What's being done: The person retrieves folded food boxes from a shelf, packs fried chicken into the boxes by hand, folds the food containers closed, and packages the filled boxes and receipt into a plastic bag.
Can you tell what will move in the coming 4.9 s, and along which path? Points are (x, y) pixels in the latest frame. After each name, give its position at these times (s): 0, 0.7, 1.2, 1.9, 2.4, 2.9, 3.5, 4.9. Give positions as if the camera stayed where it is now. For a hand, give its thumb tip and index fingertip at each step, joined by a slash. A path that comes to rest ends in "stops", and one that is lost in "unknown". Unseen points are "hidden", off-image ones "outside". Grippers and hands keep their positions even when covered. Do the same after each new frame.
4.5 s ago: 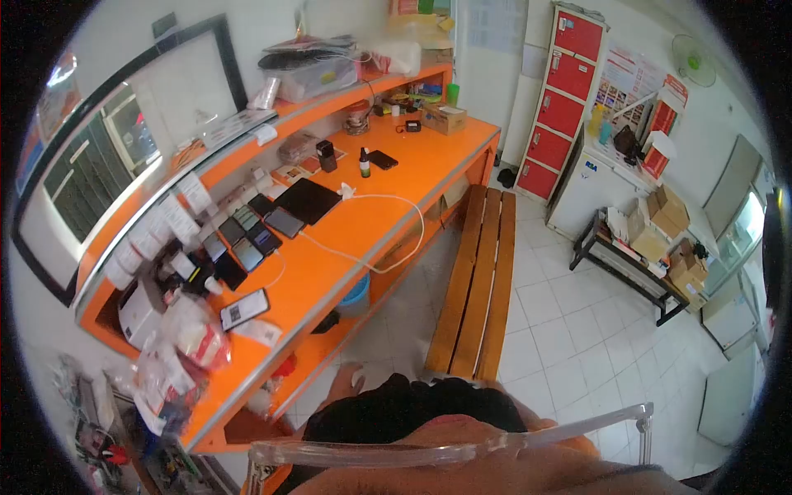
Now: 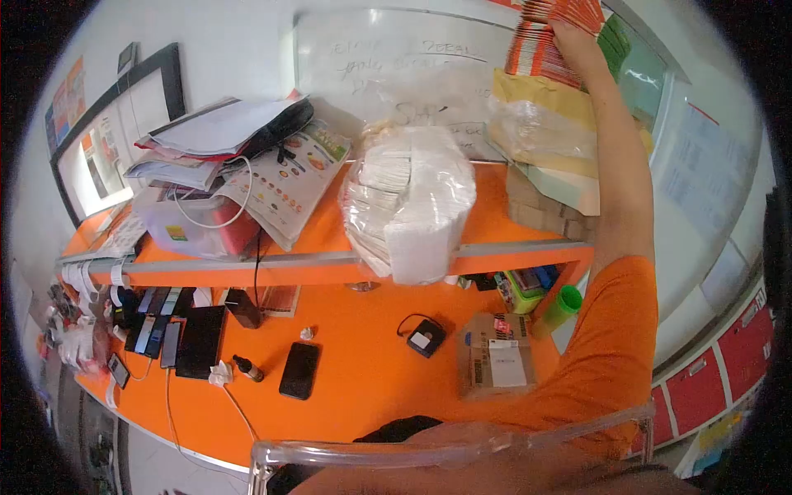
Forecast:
stack of folded food boxes: (563, 43) (572, 74) (559, 61) (537, 38) (102, 109) hidden hidden hidden
left hand: (169, 482)/(159, 485) (517, 43)/(490, 58) unknown
right hand: (561, 34)/(555, 19) (576, 46)/(572, 40) unknown

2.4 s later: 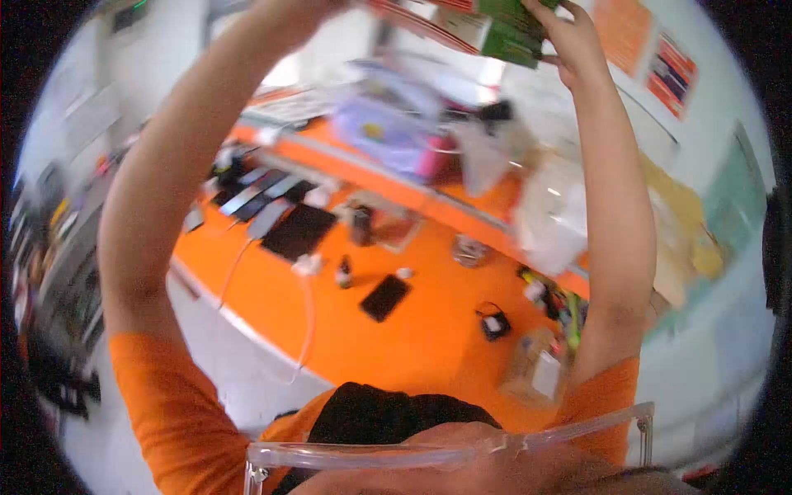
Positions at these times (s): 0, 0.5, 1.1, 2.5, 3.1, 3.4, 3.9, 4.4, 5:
stack of folded food boxes: (464, 22) (73, 117) hidden hidden hidden hidden hidden hidden hidden
left hand: outside (47, 186)/(45, 179) unknown
right hand: outside (93, 123)/(121, 89) unknown

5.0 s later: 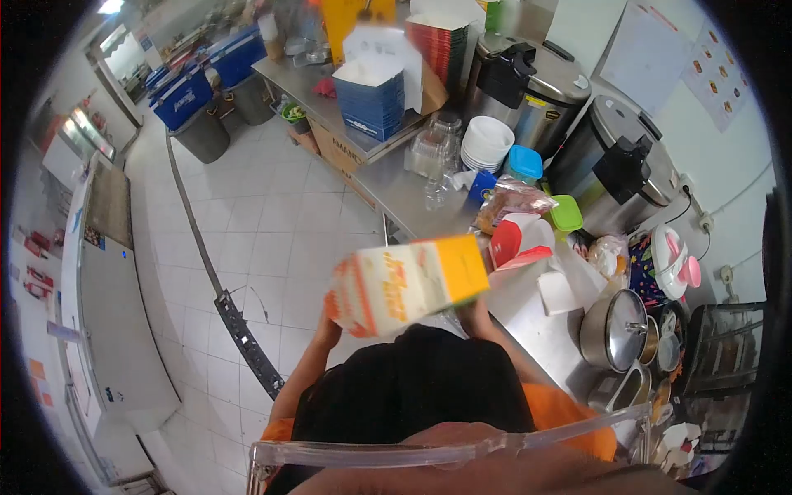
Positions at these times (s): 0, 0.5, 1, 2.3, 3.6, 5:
stack of folded food boxes: (408, 287) (371, 207) (411, 188) (414, 150) (436, 173) (436, 173)
green and orange food box: hidden hidden hidden hidden (537, 433) (655, 445)
left hand: (342, 304)/(344, 289) (330, 219)/(334, 215) (354, 155)/(363, 159) (368, 142)/(385, 109) (535, 416)/(527, 419) (683, 418)/(689, 408)
right hand: (476, 282)/(457, 272) (425, 194)/(411, 193) (444, 200)/(436, 200) (365, 138)/(393, 117) (552, 451)/(555, 451) (655, 453)/(663, 449)

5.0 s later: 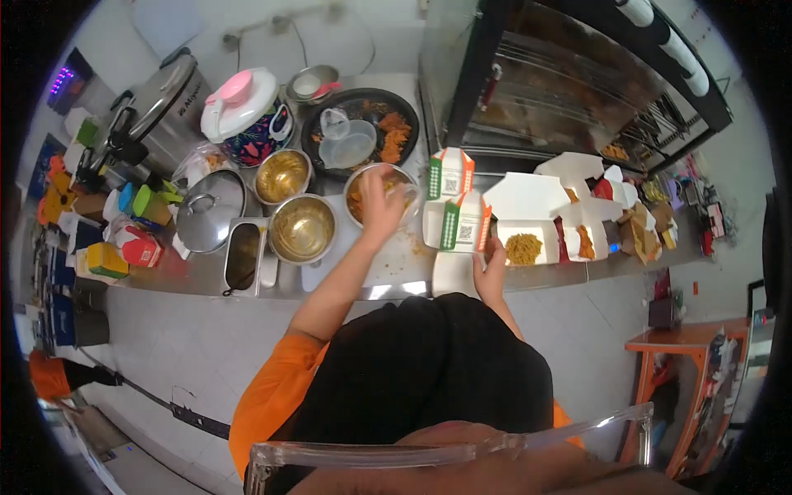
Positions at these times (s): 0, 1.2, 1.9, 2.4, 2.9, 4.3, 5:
green and orange food box: (459, 245) (458, 231) (481, 239) (498, 270) (460, 216) (465, 233) (465, 233)
translucent plastic bowl: (348, 144) (267, 177) hidden hidden hidden hidden hidden
left hand: (401, 188)/(390, 168) (242, 158)/(245, 151) (227, 127)/(218, 142) (325, 108)/(321, 105) (362, 128)/(358, 122) (524, 304)/(535, 298) (530, 129)/(517, 101)
right hand: (478, 255)/(492, 238) (473, 246)/(478, 230) (479, 246)/(483, 232) (492, 289)/(521, 289) (484, 243)/(494, 220) (615, 229)/(599, 190) (611, 266)/(605, 253)

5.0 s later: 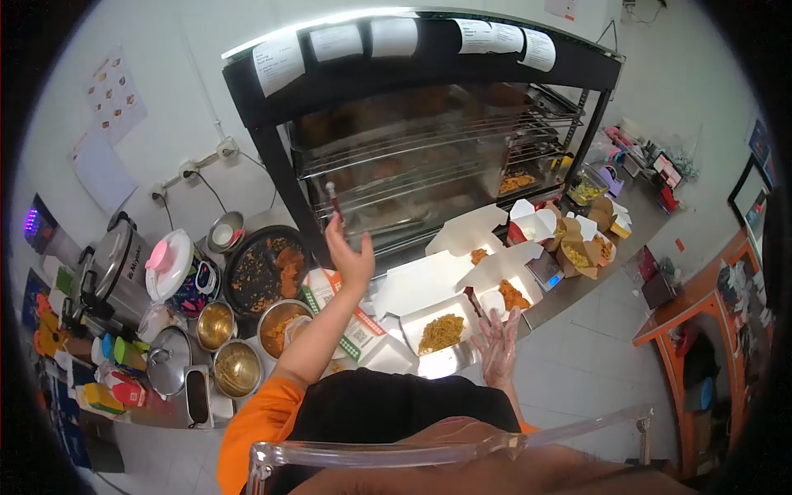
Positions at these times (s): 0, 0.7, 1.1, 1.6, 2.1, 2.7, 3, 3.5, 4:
sliding glass warmer door: (408, 173) (503, 147) stops
fried chicken piece: hidden hidden (388, 211) (394, 209) (393, 267) (385, 362) stops
left hand: (365, 233)/(339, 214) (319, 376)/(319, 370) (293, 418)/(292, 414) (290, 414)/(290, 411) (301, 392)/(302, 388) (302, 391)/(303, 389) (296, 409)/(296, 407) (294, 408)/(293, 406) (299, 403)/(299, 400)
right hand: (513, 326)/(514, 308) (364, 238)/(367, 224) (375, 210)/(396, 202) (385, 211)/(403, 201) (394, 262)/(393, 261) (388, 238)/(395, 232) (380, 193)/(391, 187) (383, 203)/(396, 200) (394, 204)/(404, 194)

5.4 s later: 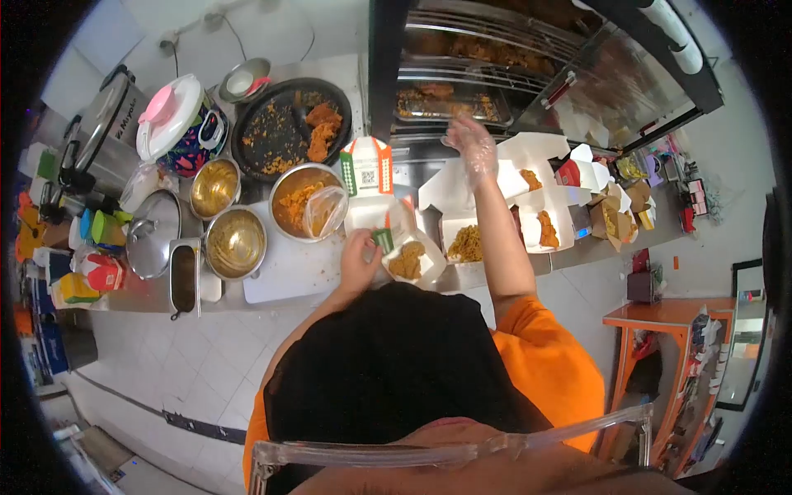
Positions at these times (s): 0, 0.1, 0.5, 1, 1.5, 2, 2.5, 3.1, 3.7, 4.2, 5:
green and orange food box: (406, 250) (399, 243) (400, 241) (398, 235) (398, 235) (395, 233) (414, 252) (391, 252) (394, 244) (397, 244) (406, 250)
fried chicken piece: hidden hidden hidden hidden hidden (483, 54) (367, 208) (366, 220) stops
black stone pestle: (301, 123) (301, 123) (301, 123) (301, 123) (301, 123) (301, 123) (301, 123) (293, 116) (278, 94) (411, 254) (419, 268)
left hand: (378, 248)/(373, 236) (372, 245)/(364, 237) (376, 247)/(369, 237) (363, 249)/(348, 228) (348, 259)/(337, 242) (381, 240)/(342, 219) (393, 278)/(405, 263) (380, 276)/(386, 261) (376, 252)/(372, 239) (377, 245)/(372, 243) (383, 251)/(378, 252)
right hand: (459, 129)/(458, 120) (452, 157)/(446, 151) (407, 268)/(400, 250) (451, 56)/(467, 46) (446, 40)/(477, 41) (461, 49)/(494, 52) (377, 216)/(361, 203) (288, 129)/(294, 116) (295, 86)/(276, 92) (408, 268)/(422, 244) (413, 285)/(424, 256)

